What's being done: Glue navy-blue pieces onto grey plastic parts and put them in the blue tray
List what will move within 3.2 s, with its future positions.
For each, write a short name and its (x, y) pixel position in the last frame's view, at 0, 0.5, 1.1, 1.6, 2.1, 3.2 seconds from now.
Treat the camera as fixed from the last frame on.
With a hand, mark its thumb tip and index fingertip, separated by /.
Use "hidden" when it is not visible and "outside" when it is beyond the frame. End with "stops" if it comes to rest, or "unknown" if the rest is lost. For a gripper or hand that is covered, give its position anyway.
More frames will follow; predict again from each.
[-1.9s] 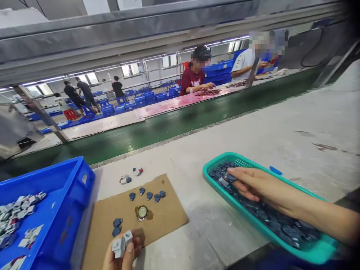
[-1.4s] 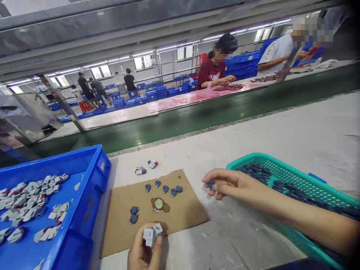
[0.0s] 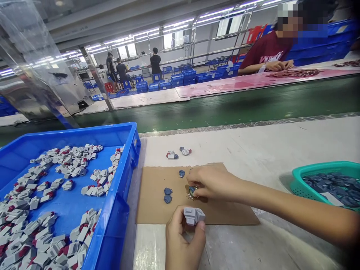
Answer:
grey plastic part with red tip: (193, 216) (193, 214) (191, 215) (191, 218) (197, 221) (203, 230)
navy-blue plastic piece: (192, 190) (194, 191) (202, 206) (201, 212) (199, 211) (206, 221)
left hand: (202, 219)/(200, 219) (201, 218)/(199, 219) (201, 217)/(199, 217) (202, 216)/(199, 222) (203, 217)/(210, 220) (207, 229)/(202, 218)
right hand: (201, 191)/(204, 188) (196, 195)/(196, 191) (205, 213)/(201, 205) (205, 218)/(200, 211) (204, 241)/(195, 204) (220, 262)/(200, 207)

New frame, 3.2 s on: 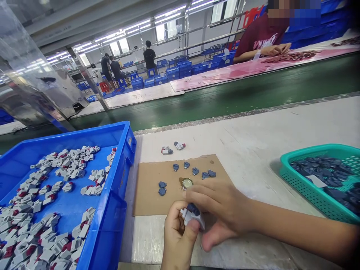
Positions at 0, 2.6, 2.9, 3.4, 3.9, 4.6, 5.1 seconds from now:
grey plastic part with red tip: hidden (178, 215) (183, 195) (169, 192) (167, 193) (178, 198) (182, 200)
navy-blue plastic piece: hidden (240, 183) (216, 184) (187, 182) (185, 184) (186, 187) (189, 192)
left hand: (194, 217)/(192, 207) (185, 221)/(171, 198) (190, 198)/(174, 182) (172, 193)/(164, 188) (171, 193)/(163, 188) (185, 198)/(176, 192) (190, 201)/(179, 194)
right hand: (202, 244)/(186, 197) (240, 186)/(228, 184) (214, 185)/(205, 186) (193, 180)/(194, 185) (192, 181)/(192, 185) (186, 187)/(186, 185) (191, 193)/(191, 194)

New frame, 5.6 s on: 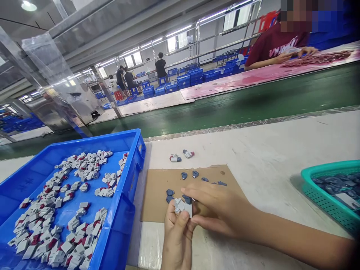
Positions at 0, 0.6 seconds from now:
grey plastic part with red tip: (183, 208) (191, 210)
navy-blue plastic piece: (187, 199) (195, 201)

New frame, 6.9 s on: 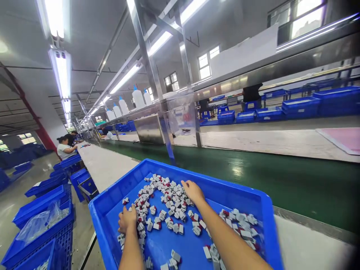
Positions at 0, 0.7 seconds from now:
left hand: (133, 206)/(126, 207) (162, 182)/(163, 182)
right hand: (182, 181)/(184, 182) (169, 179)/(165, 182)

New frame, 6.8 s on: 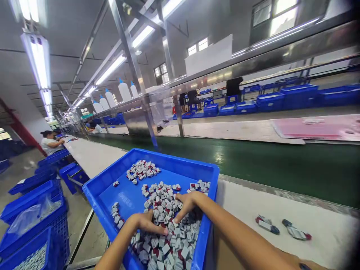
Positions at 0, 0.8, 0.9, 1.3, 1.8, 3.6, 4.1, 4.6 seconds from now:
bunch of grey and red plastic parts: (166, 212) (166, 210) (166, 207) (185, 191) outside hidden hidden hidden
left hand: (164, 231)/(160, 213) (173, 220)/(171, 204) (173, 213)/(171, 202) (202, 199)/(193, 185) unknown
right hand: (174, 207)/(173, 200) (174, 224)/(165, 209) (173, 220)/(165, 207) (196, 207)/(187, 196) unknown

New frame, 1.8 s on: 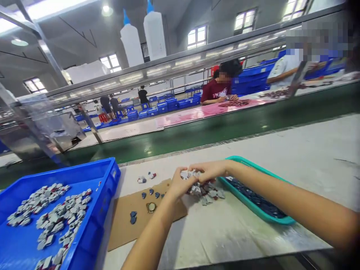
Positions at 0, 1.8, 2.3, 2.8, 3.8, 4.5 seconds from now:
bunch of grey and red plastic parts: (190, 176) (200, 185) stops
grey plastic part with red tip: hidden (184, 200) (151, 214) (125, 216) stops
left hand: (195, 176)/(187, 168) (190, 196)/(182, 190) (157, 208)/(155, 209) (125, 217)/(118, 215) (127, 216)/(127, 213) (127, 216)/(126, 211)
right hand: (197, 183)/(188, 176) (258, 185)/(251, 175) unknown

